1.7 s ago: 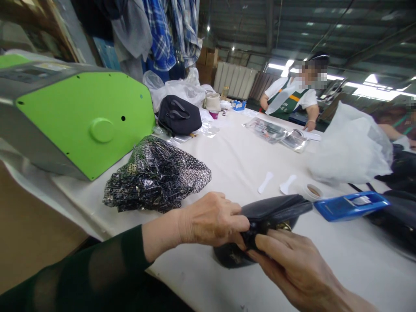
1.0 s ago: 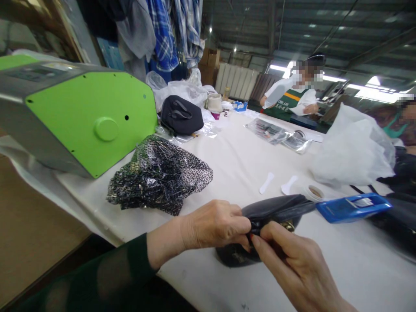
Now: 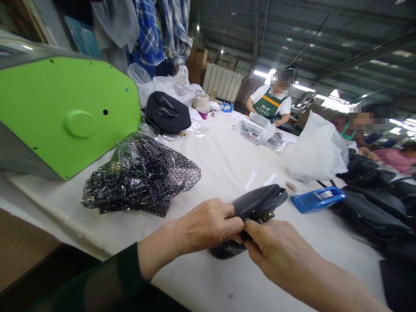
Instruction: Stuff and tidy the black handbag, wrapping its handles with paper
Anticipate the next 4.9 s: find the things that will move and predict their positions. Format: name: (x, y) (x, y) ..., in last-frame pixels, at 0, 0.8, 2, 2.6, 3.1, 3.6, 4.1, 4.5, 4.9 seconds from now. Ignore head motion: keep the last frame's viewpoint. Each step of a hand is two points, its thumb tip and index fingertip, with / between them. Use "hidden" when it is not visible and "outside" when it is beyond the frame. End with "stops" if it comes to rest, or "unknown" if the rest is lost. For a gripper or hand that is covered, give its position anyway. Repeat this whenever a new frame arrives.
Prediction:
left hand: (248, 241)/(233, 233) (244, 234)/(241, 229) (251, 226)/(243, 206) (248, 228)/(246, 209) (258, 233)/(251, 211) (254, 228)/(253, 212) (248, 226)/(249, 213) (246, 225)/(248, 213) (244, 225)/(246, 210)
right hand: (253, 238)/(251, 247) (257, 241)/(245, 244) (264, 219)/(254, 205) (259, 216)/(256, 216) (257, 225)/(256, 225) (262, 221)/(251, 212) (269, 221)/(262, 215) (268, 221)/(267, 226) (288, 199)/(276, 185)

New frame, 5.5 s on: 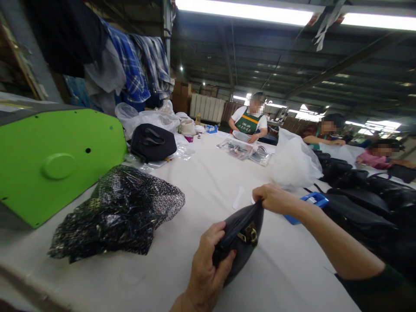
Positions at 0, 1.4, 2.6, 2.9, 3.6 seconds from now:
black handbag with thin strap: (237, 241) (231, 242) (226, 243) (227, 243) (221, 242)
left hand: (226, 251)/(225, 234) (226, 248)/(223, 231) (229, 251)/(223, 232) (237, 255)/(222, 231) (235, 253)/(224, 226)
right hand: (267, 202)/(259, 208) (242, 241)/(237, 240) (237, 228)/(239, 237) (237, 228)/(244, 242) (225, 248)/(238, 267)

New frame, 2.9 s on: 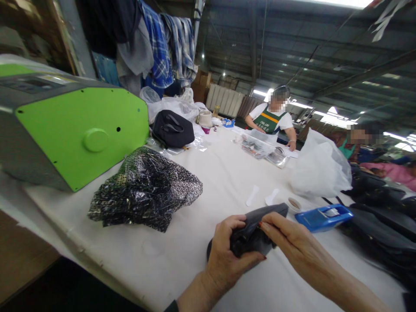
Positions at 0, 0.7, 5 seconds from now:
black handbag with thin strap: (248, 237) (245, 236) (268, 264)
left hand: (257, 251)/(244, 226) (260, 249)/(248, 221) (271, 241)/(266, 211)
right hand: (262, 225)/(267, 240) (250, 242)/(262, 263) (296, 287)/(287, 255)

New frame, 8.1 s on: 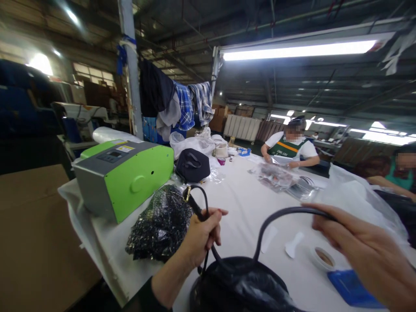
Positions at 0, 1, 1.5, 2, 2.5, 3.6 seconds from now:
black handbag with thin strap: (239, 289) (230, 273) (231, 272) (232, 276) (231, 276) (229, 281)
left hand: (221, 210)/(224, 213) (248, 239)/(241, 230) (244, 231)/(239, 237) (246, 249)/(253, 252) (236, 235)/(234, 234) (231, 236)/(228, 243)
right hand: (303, 214)/(291, 205) (216, 196)/(209, 187) (218, 191)/(216, 180) (208, 213)/(206, 197) (216, 192)/(217, 193) (219, 199)/(219, 201)

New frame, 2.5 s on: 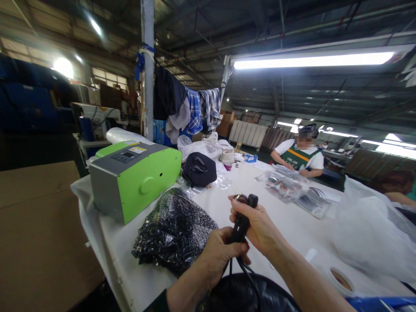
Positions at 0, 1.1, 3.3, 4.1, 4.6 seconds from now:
black handbag with thin strap: (247, 295) (245, 299) (273, 285) (251, 294) (252, 292)
white paper tie strip: hidden hidden (279, 254) (229, 237) (225, 243)
left hand: (251, 248)/(247, 246) (246, 248)/(240, 255) (243, 248)/(241, 259) (242, 254)/(242, 262) (242, 258)/(243, 255)
right hand: (230, 200)/(230, 200) (232, 207)/(231, 209) (278, 256)/(275, 260) (249, 256)/(247, 257) (246, 255)/(242, 256)

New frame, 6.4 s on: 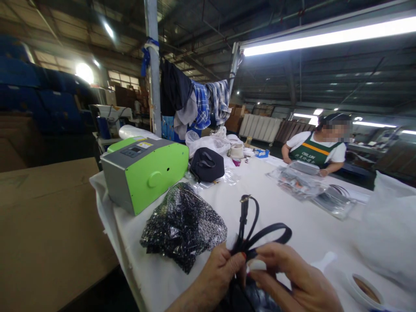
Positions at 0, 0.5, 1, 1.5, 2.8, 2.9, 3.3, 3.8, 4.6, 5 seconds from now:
black handbag with thin strap: (256, 296) (256, 297) (262, 299) (264, 297) (255, 296) (254, 296) (257, 296) (262, 296) (294, 302) (254, 304)
white paper tie strip: (244, 260) (238, 248) (238, 250) (238, 249) (246, 263) (245, 263) (240, 253) (246, 244) (242, 244) (219, 234)
right hand: (253, 270)/(249, 261) (244, 255)/(232, 237) (243, 259)/(230, 236) (242, 255)/(235, 249) (250, 253)/(242, 265) (249, 252)/(243, 266) (238, 241)/(232, 247) (239, 233)/(247, 251) (218, 263)/(214, 258) (275, 294)/(264, 273)

